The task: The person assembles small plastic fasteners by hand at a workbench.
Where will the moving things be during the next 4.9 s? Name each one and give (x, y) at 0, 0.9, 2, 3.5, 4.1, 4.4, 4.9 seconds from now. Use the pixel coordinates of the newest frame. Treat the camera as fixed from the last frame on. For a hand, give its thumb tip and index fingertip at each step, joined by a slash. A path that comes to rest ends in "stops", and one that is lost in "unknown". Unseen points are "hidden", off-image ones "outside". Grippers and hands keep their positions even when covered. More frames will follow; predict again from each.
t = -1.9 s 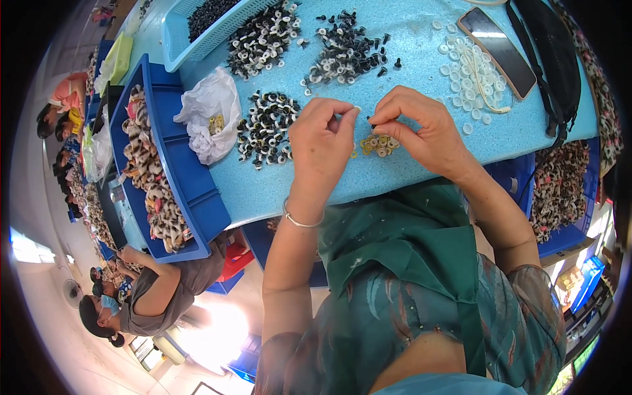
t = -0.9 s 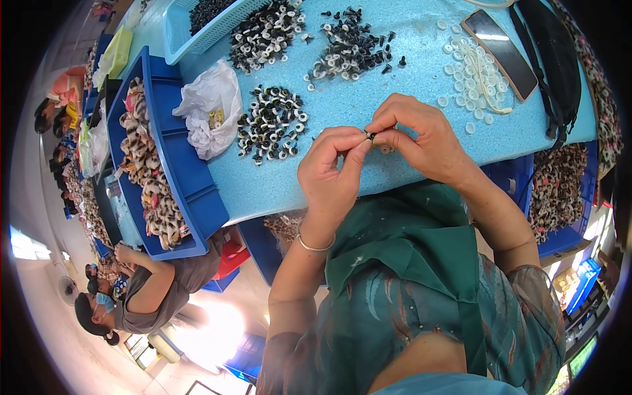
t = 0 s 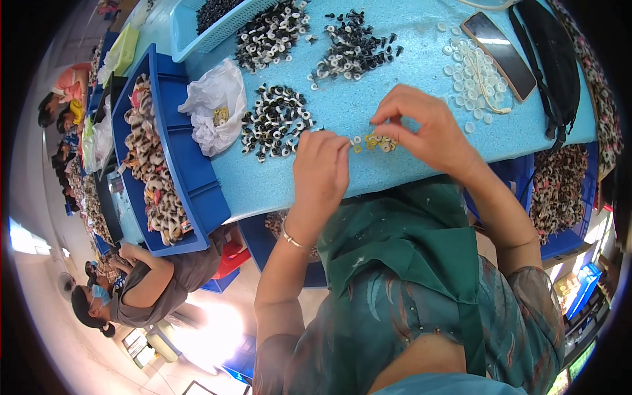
black plastic stud: (372, 124) (366, 139) (369, 134) (330, 139) hidden hidden hidden
black plastic stud: hidden hidden hidden (378, 127) (368, 125) (369, 138) (369, 144)
clear plastic cap: hidden hidden hidden hidden (360, 116) (363, 128) (367, 145)
left hand: (344, 145)/(348, 141) (348, 136)/(350, 131) (360, 133)/(353, 118) (307, 93)/(313, 82) (358, 117)/(349, 112) (362, 133)/(355, 128) (367, 150)/(363, 146)
right hand: (384, 127)/(384, 119) (375, 148)/(376, 140) (380, 139)/(376, 128) (386, 136)/(388, 130) (374, 139)/(379, 131) (375, 146)/(383, 139) (377, 153)/(380, 144)

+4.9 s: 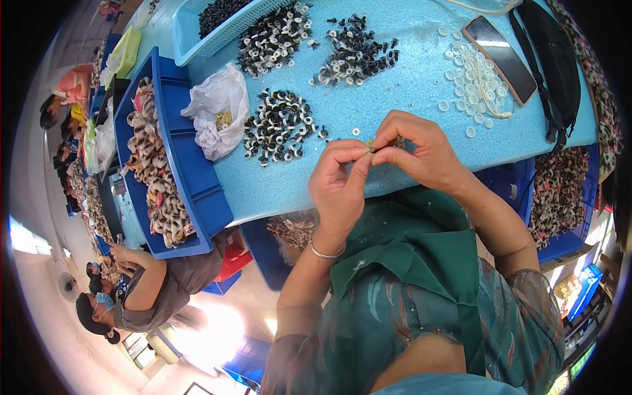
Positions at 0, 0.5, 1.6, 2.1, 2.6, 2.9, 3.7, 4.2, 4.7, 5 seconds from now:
black plastic stud: hidden hidden (374, 135) (374, 142) (379, 143) (382, 127) (378, 123) (367, 119) (376, 116) (374, 117)
clear plastic cap: hidden hidden hidden hidden hidden hidden (329, 89) (357, 103) (368, 111) (370, 117)
left hand: (369, 156)/(365, 152) (310, 138)/(314, 127) (351, 130)/(351, 123) (357, 137)/(362, 134) (369, 139)/(373, 138) (348, 114)/(346, 111) (328, 91)/(324, 89) (357, 108)/(358, 107) (368, 120)/(366, 114) (367, 121)/(364, 110)
right hand: (379, 158)/(383, 149) (395, 71)/(394, 61) (386, 143)/(382, 138) (385, 149)/(373, 133) (386, 144)/(382, 135) (392, 136)/(391, 129) (386, 133)/(385, 126) (376, 124)/(374, 116) (382, 120)/(379, 109) (381, 123)/(378, 111)

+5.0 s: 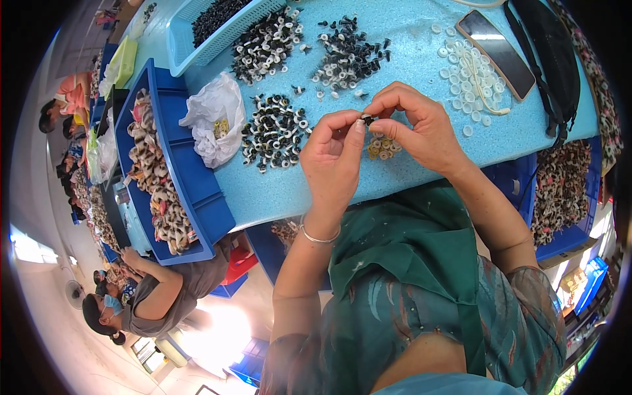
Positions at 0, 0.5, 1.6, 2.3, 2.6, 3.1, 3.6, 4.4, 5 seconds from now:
black plastic stud: (368, 119) (345, 124) hidden hidden hidden hidden hidden hidden hidden
black plastic stud: hidden hidden (373, 147) (381, 144) (390, 130) (384, 119) (377, 128) (375, 123) (365, 127)
clear plastic cap: (363, 119) (347, 127) hidden hidden hidden hidden hidden hidden hidden
clear plastic cap: hidden hidden hidden hidden hidden (364, 91) (370, 125) hidden hidden
small gold washer: hidden hidden (366, 150) (378, 145) hidden hidden hidden hidden hidden
left hand: (361, 124)/(358, 113) (345, 131)/(338, 126) (359, 153)/(359, 143) (371, 149)/(371, 140) (368, 119)/(374, 109) (361, 100)/(359, 94) (362, 126)/(357, 124) (359, 123)/(353, 115) (351, 125)/(353, 121)
right hand: (376, 125)/(372, 113) (377, 116)/(373, 104) (380, 154)/(378, 144) (379, 154)/(384, 140) (390, 143)/(399, 132) (382, 133)/(393, 121) (375, 139)/(385, 126) (372, 131)/(379, 116) (360, 134)/(365, 121)

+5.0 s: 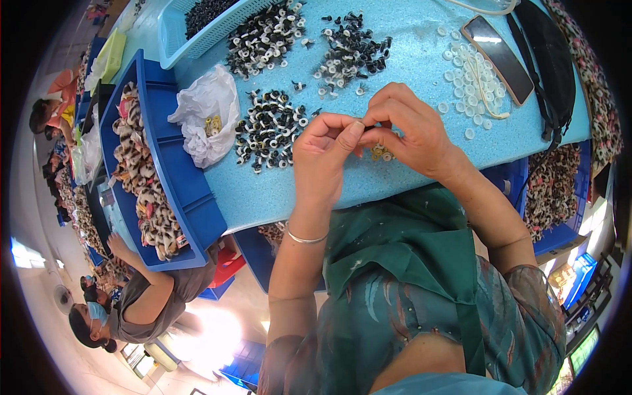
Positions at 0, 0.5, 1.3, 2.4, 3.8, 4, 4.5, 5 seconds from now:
black plastic stud: hidden hidden (399, 124) (408, 129) (406, 127) (420, 113) (402, 129) (391, 140)
small gold washer: hidden hidden hidden hidden (403, 123) (420, 116) (400, 129) (389, 139)
left hand: (354, 124)/(355, 121) (347, 127)/(348, 118) (380, 146)/(377, 133) (379, 100)/(378, 96) (396, 126)/(395, 120) (387, 115)/(383, 111) (393, 126)/(392, 124) (381, 138)/(378, 137)
right hand: (363, 135)/(370, 121) (383, 71)/(382, 61) (409, 133)/(408, 125) (415, 138)/(415, 131) (413, 132)/(414, 122) (424, 123)/(427, 115) (408, 136)/(413, 129) (399, 145)/(402, 138)

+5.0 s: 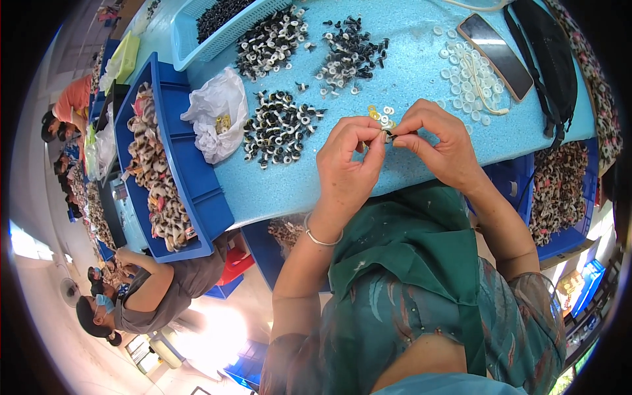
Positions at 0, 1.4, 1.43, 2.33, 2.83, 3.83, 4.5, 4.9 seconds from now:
black plastic stud: hidden (388, 95) (388, 95) (394, 128) (389, 126) (378, 123) hidden hidden
left hand: (381, 135)/(378, 134) (382, 114)/(383, 108) (384, 112)/(385, 107) (385, 120)/(385, 118) (390, 126)/(392, 120) (374, 133)/(370, 128) (312, 129)/(311, 123) (365, 112)/(368, 104)
right hand: (398, 142)/(401, 134) (392, 89)/(393, 85) (397, 91)/(398, 86) (402, 134)/(403, 125) (398, 130)/(402, 123) (384, 129)/(387, 121) (359, 83)/(366, 77) (375, 85)/(378, 81)

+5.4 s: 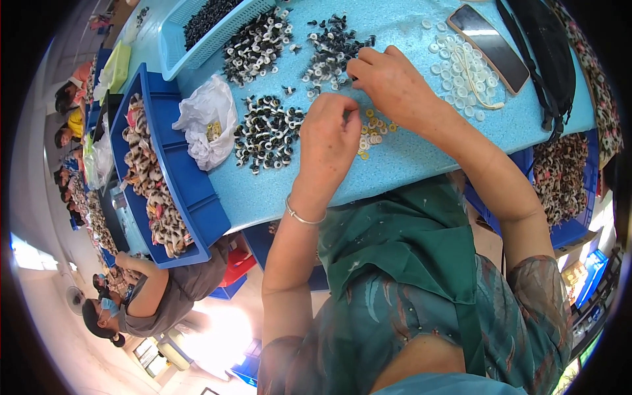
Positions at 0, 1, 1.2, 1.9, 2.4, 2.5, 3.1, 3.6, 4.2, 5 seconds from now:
black plastic stud: (353, 78) (374, 120) (373, 120) (364, 112) (362, 131) (366, 147) hidden hidden hidden hidden
clear plastic cap: hidden hidden hidden (338, 92) (357, 128) (363, 146) hidden hidden hidden hidden
left hand: (355, 111)/(353, 107) (367, 122)/(364, 112) (368, 121)/(366, 115) (335, 99)/(332, 92) (347, 131)/(350, 125) (353, 140)/(355, 135) (338, 121)/(339, 115) (378, 110)/(378, 106) (368, 118)/(369, 113) (370, 120)/(370, 114)
right hand: (362, 84)/(359, 77) (382, 123)/(378, 114) (382, 121)/(379, 111) (374, 118)/(375, 111) (373, 134)/(368, 126) (375, 142)/(370, 134) (386, 67)/(375, 63) (392, 73)/(386, 68) (388, 129)/(385, 116) (384, 130)/(377, 116)

